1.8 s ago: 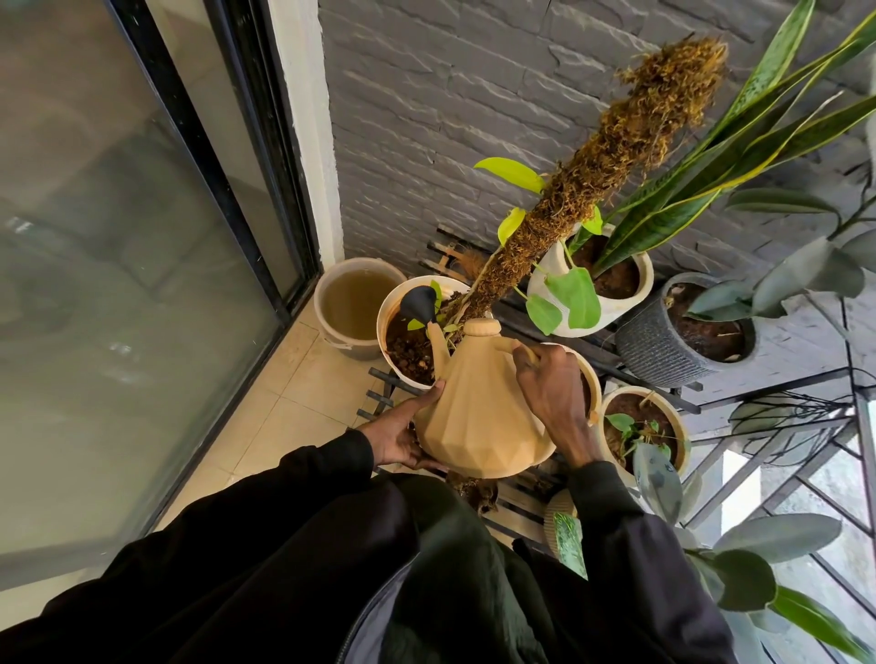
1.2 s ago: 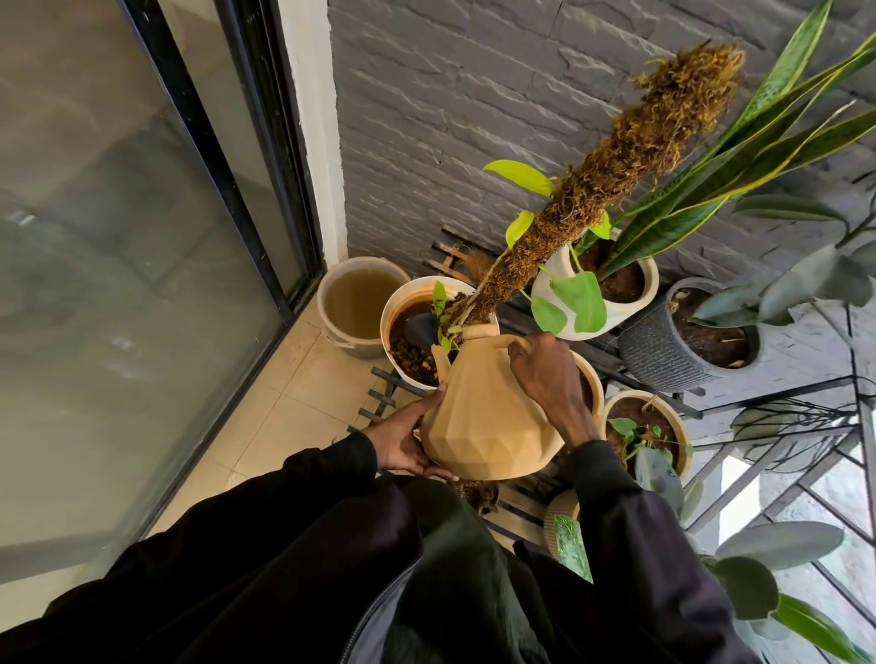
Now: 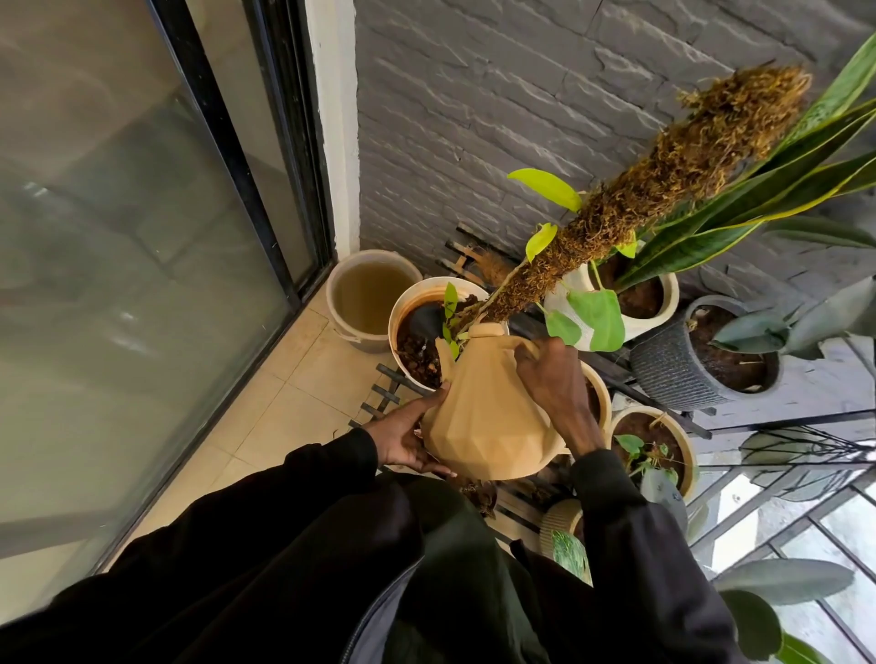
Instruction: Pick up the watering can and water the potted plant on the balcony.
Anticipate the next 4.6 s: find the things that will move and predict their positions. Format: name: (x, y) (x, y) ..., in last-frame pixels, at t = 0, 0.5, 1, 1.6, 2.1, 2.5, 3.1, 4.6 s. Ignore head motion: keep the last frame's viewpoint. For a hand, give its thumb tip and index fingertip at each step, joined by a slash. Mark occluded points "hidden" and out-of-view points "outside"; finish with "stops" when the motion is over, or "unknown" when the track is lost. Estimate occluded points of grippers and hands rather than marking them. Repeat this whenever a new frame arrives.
beige watering can: (489, 408) (492, 417) (496, 425) (493, 430) (489, 431) (492, 433) (514, 447) (548, 627)
left hand: (458, 391)/(441, 412) (459, 399)/(443, 418) (464, 408)/(442, 423) (463, 413)/(441, 425) (464, 416)/(437, 410) (465, 416)/(437, 404) (485, 430)/(456, 415) (520, 598)/(491, 596)
right hand: (518, 346)/(525, 358) (528, 363)/(537, 377) (539, 382)/(536, 390) (533, 387)/(538, 408) (536, 392)/(540, 430) (545, 402)/(550, 439) (574, 419)/(572, 455) (593, 585)/(611, 636)

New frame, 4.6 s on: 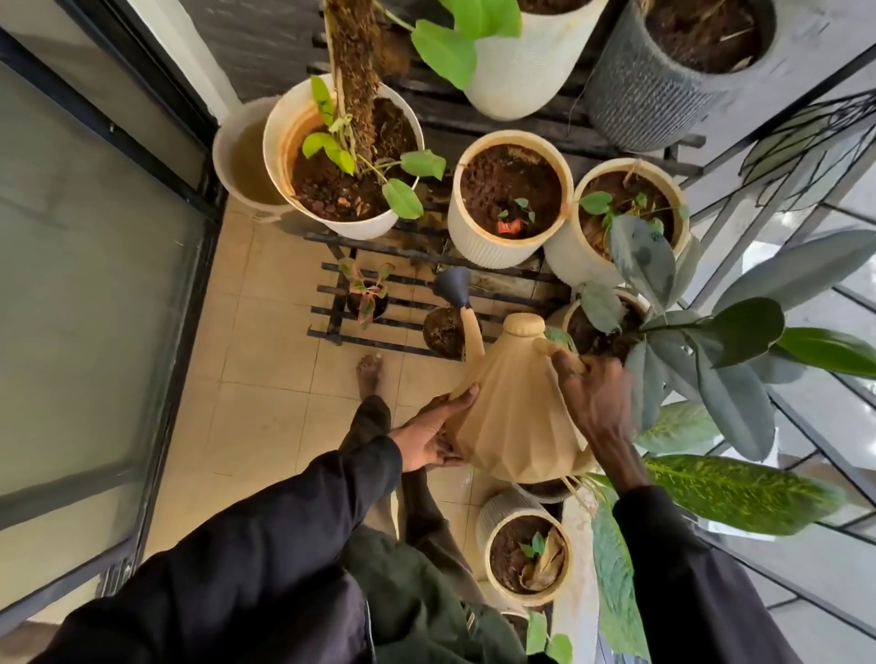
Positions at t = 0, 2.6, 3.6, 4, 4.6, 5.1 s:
beige watering can: (517, 408) (516, 402) (525, 426) (523, 430) (518, 434) (514, 415)
left hand: (481, 391)/(462, 404) (479, 381)/(462, 411) (493, 408)/(471, 416) (491, 418)/(462, 417) (493, 419)/(462, 421) (475, 399)/(458, 421)
right hand: (556, 350)/(581, 391) (544, 337)/(565, 357) (568, 378)/(592, 422) (571, 395)/(587, 438) (564, 392)/(583, 437) unknown

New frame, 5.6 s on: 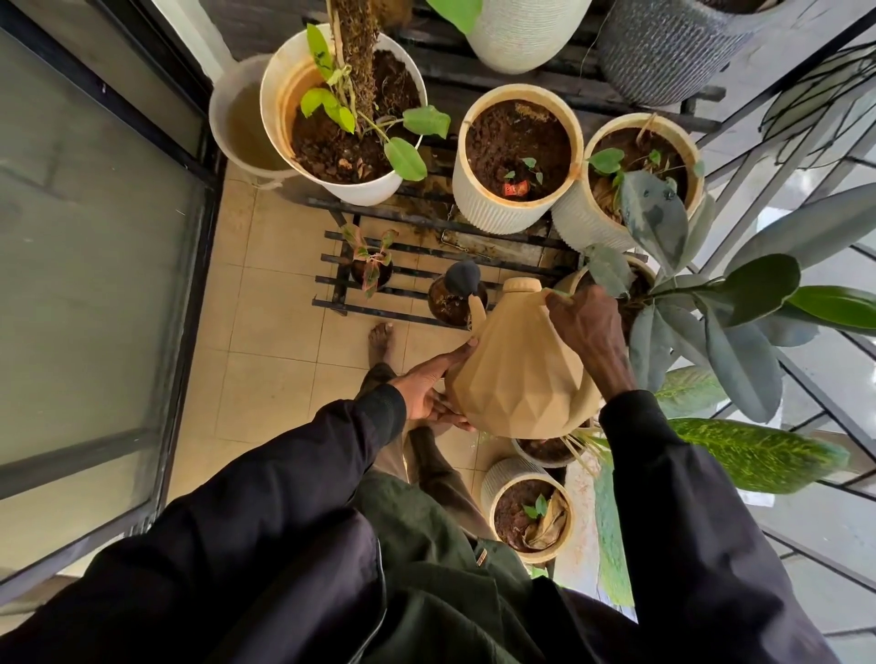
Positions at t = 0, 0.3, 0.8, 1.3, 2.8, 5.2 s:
beige watering can: (520, 363) (522, 360) (527, 364) (528, 375) (534, 408) (341, 311)
left hand: (480, 346)/(459, 376) (483, 340)/(465, 370) (492, 344)/(468, 367) (495, 361)/(469, 376) (507, 397)/(465, 377) (299, 293)/(314, 316)
right hand: (550, 292)/(569, 313) (552, 291)/(572, 309) (567, 308)/(589, 336) (576, 329)/(601, 363) (603, 388)/(608, 432) unknown

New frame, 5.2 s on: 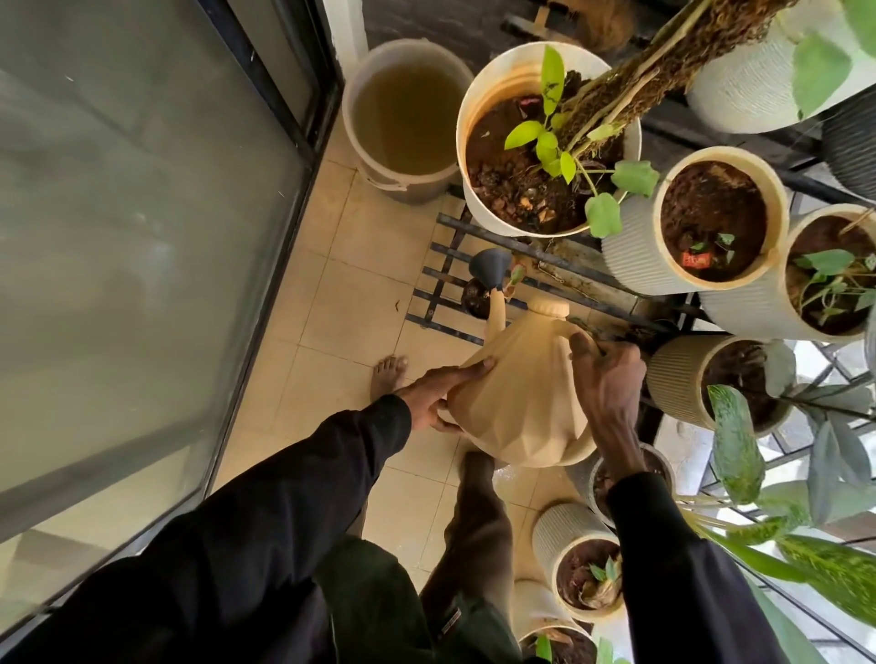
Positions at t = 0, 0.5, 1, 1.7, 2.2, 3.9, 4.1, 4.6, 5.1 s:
beige watering can: (526, 387) (528, 390) (532, 384) (535, 374) (536, 375) (578, 453) (589, 458) (608, 470) (623, 478)
left hand: (493, 365)/(477, 376) (495, 366)/(477, 381) (497, 361)/(481, 377) (500, 354)/(481, 370) (503, 353)/(485, 371) (557, 445)/(510, 414) (568, 453)/(517, 415) (577, 466)/(528, 427) (594, 477)/(536, 432)

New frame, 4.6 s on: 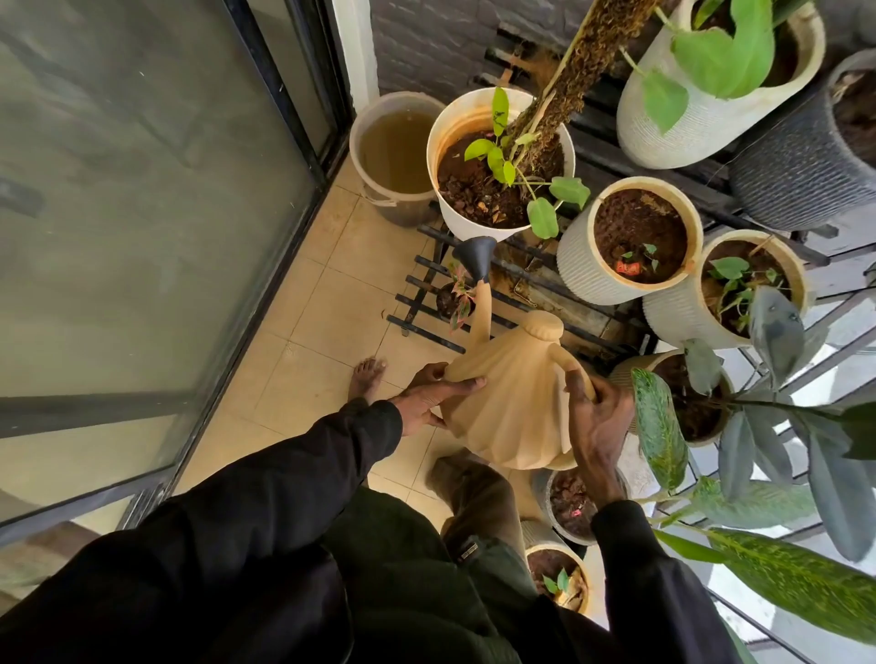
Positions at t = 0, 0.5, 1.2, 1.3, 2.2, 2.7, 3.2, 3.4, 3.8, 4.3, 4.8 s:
beige watering can: (513, 393) (524, 398) (547, 405) (546, 405) (534, 408) (549, 533) outside outside outside outside outside
left hand: (486, 383)/(459, 370) (497, 389)/(465, 372) (505, 390)/(480, 373) (503, 386)/(482, 371) (522, 326)/(513, 334) (571, 436)/(552, 440) outside outside outside outside outside
right hand: (574, 367)/(568, 401) (592, 377)/(581, 404) (628, 393)/(616, 423) (632, 400)/(621, 432) (621, 474)/(581, 491) outside outside outside outside outside outside

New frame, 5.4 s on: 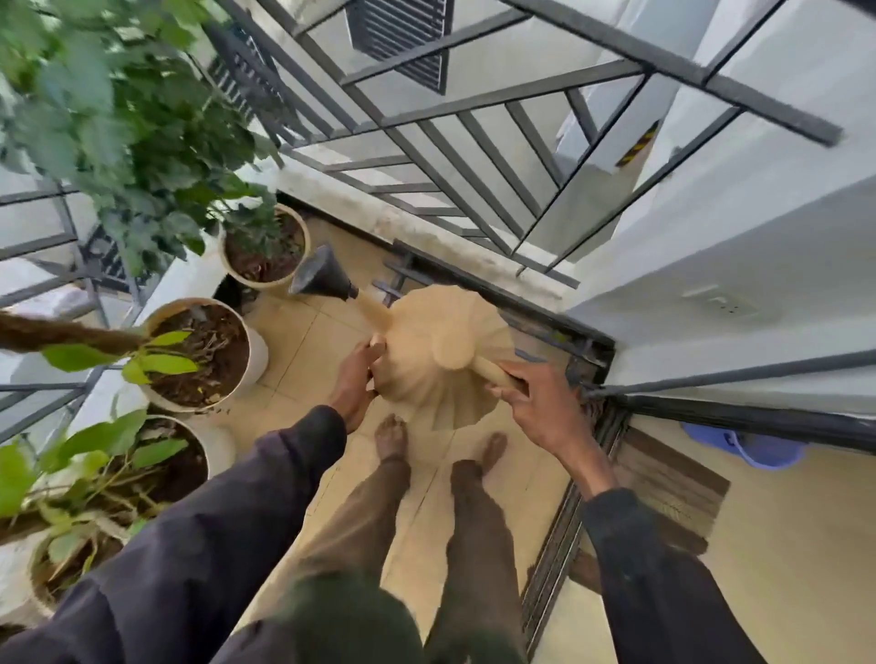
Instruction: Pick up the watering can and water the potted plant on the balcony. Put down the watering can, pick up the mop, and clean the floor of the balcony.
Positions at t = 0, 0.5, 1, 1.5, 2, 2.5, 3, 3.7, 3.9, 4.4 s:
beige watering can: (441, 356) (470, 332) (472, 314) stops
mop with gray and orange handle: (766, 372) (766, 372) (766, 372) (766, 372) (766, 372) (766, 372) (766, 372) (766, 372) (863, 319) (862, 395)
left hand: (382, 343)/(383, 337) (434, 319)/(435, 316) (445, 302)/(439, 298) (448, 296)/(434, 295) (458, 315)/(461, 313) (588, 365)/(591, 353) (763, 397)/(741, 372) outside outside outside
right hand: (490, 390)/(480, 366) (509, 346)/(504, 328) (502, 330)/(500, 314) (496, 325)/(502, 307) (534, 333)/(533, 319) (716, 435)/(709, 411) outside outside outside outside

